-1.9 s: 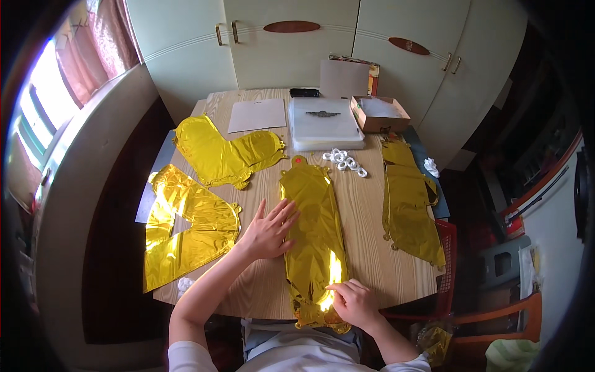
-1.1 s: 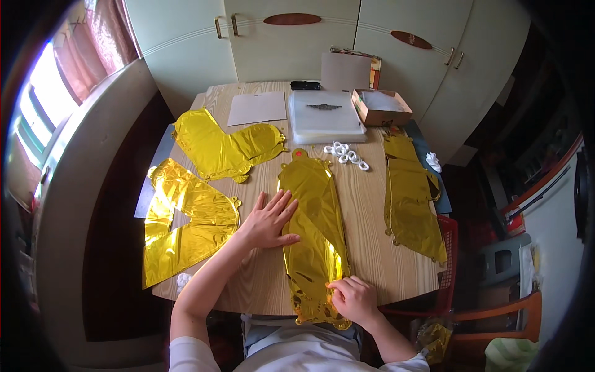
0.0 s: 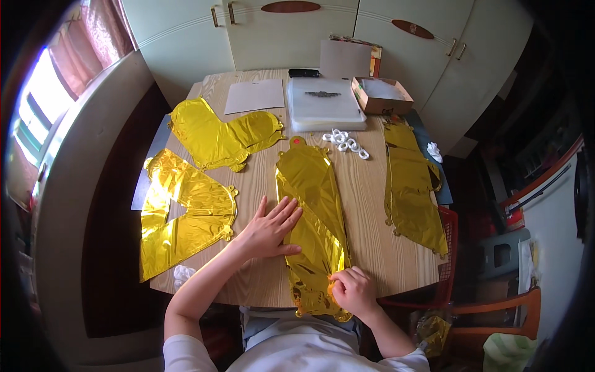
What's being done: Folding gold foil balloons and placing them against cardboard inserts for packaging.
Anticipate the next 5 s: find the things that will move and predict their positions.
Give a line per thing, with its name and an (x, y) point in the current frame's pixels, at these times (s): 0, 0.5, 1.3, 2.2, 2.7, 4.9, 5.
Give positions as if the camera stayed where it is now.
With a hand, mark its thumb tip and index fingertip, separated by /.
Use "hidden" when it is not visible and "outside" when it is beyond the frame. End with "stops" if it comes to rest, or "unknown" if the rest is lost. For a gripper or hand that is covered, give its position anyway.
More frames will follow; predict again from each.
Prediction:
left hand: (300, 251)/(299, 207) (300, 257)/(303, 211) (299, 257)/(304, 212) (299, 256)/(304, 212) (300, 253)/(303, 211) (293, 217)/(281, 172) (291, 211)/(277, 168)
right hand: (338, 280)/(335, 279) (337, 281)/(339, 272) (345, 311)/(341, 306) (338, 282)/(332, 262) (321, 276)/(310, 265) (324, 272)/(313, 265) (324, 271)/(313, 265)

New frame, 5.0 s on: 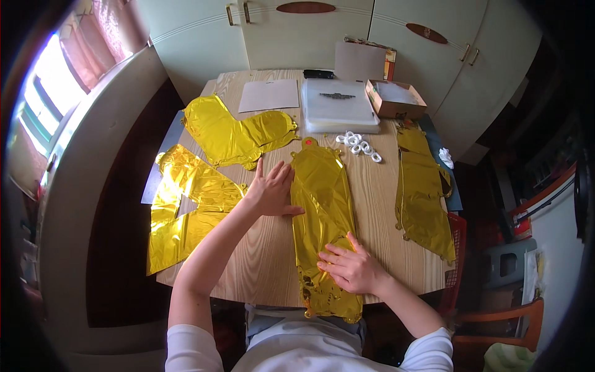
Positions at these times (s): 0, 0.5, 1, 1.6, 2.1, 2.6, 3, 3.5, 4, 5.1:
long folded gold foil balloon: (324, 228) (324, 228) (325, 229) (330, 227) (333, 226) (330, 227) (326, 227) (328, 224) (333, 223) (323, 246)
left hand: (302, 211)/(290, 168) (311, 262)/(322, 224) (306, 225)/(302, 180) unknown
right hand: (332, 273)/(322, 265) (331, 273)/(321, 265) (332, 273)/(322, 267) (322, 265)/(314, 250) (310, 267)/(296, 256) (312, 293)/(297, 278) (311, 299)/(298, 283) (311, 299)/(299, 281) (337, 179)/(338, 164) (338, 176)/(340, 164)

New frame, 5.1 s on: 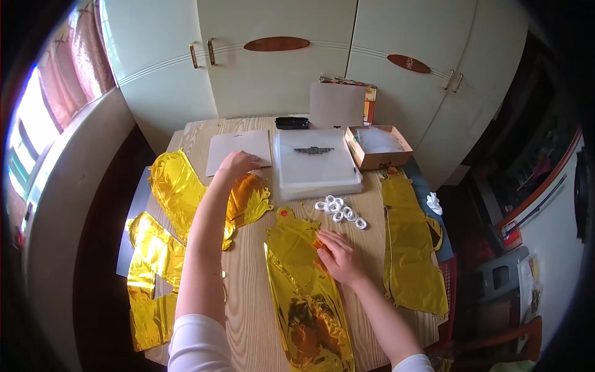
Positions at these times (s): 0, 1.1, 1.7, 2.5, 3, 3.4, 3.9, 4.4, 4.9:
long folded gold foil balloon: (305, 288) (305, 288) (305, 288) (305, 288) (305, 288) (305, 288) (305, 288) (313, 306) (310, 310)
cardboard insert with hang slot: (240, 151) (301, 265) (300, 290) (302, 294) (302, 296) (301, 296) (302, 295) (302, 297) (304, 300)
left hand: (259, 167)/(255, 162) (299, 296)/(303, 295) (280, 309)/(288, 291) (283, 309)/(293, 294) (287, 314)/(294, 294) (287, 312)/(295, 297) (286, 312)/(296, 298) (286, 313)/(297, 300) (285, 315)/(296, 303)
right hand: (319, 249)/(320, 233) (326, 247)/(318, 234) (332, 284)/(338, 263) (333, 292)/(340, 270) (332, 293)/(331, 277) (327, 296)/(324, 280) (326, 299)/(324, 280) (353, 360)/(344, 331) (339, 367)/(331, 345)

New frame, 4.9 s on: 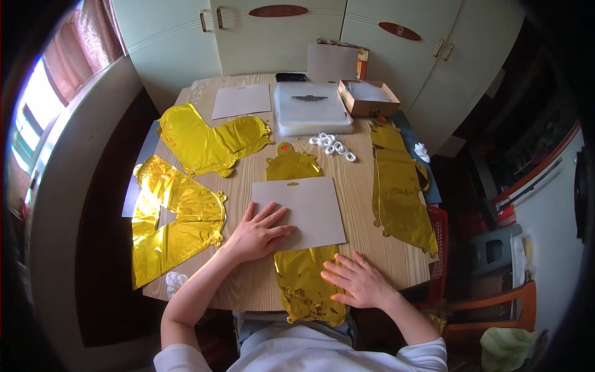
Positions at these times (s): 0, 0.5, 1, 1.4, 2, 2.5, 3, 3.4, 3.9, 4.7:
long folded gold foil balloon: (306, 252) (307, 255) (308, 261) (307, 266) stops
cardboard insert with hang slot: (298, 214) (300, 216) (301, 221) (302, 226) stops
left hand: (281, 240)/(292, 227) (285, 244)/(293, 228) (285, 252)/(295, 234) (288, 259)/(297, 240) (286, 258)/(295, 239) (274, 316)/(290, 266) (283, 295)/(293, 270) (279, 284)/(291, 271) (281, 305)/(292, 268) (279, 277)/(287, 266)
right hand: (332, 297)/(324, 273) (345, 317)/(325, 293) (335, 307)/(323, 302) (343, 320)/(326, 295) (346, 308)/(333, 255) unknown

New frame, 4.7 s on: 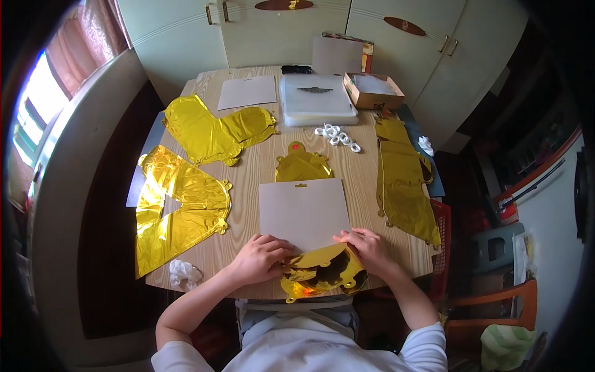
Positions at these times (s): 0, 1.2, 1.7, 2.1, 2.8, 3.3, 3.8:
long folded gold foil balloon: (314, 255) (307, 205) (307, 205) (306, 202) stops
left hand: (282, 265)/(290, 254) (288, 241)/(278, 236) (283, 235)/(277, 235) (314, 264)/(307, 237) unknown
right hand: (344, 242)/(338, 237) (332, 233)/(343, 230) (329, 231)/(342, 228) (329, 230)/(340, 214) (326, 251)/(328, 240) (331, 251)/(334, 235) (326, 206)/(331, 191)

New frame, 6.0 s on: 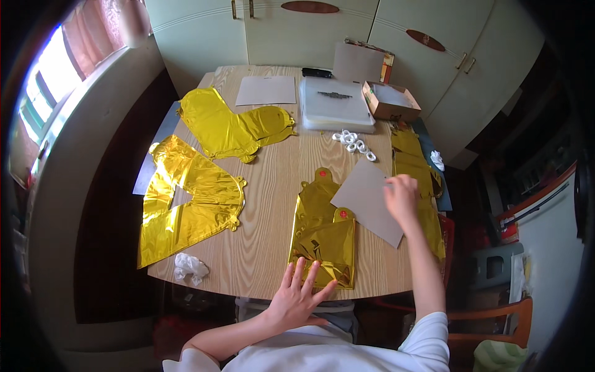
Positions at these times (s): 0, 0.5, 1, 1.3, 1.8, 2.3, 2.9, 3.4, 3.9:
right hand: (387, 189)/(388, 185) (296, 207)/(302, 206) (295, 207)/(302, 207) (293, 207)/(299, 203) (295, 259)/(292, 243) (293, 223)/(294, 209) (312, 252)/(311, 228) (309, 276)/(318, 242) (309, 274)/(320, 241)

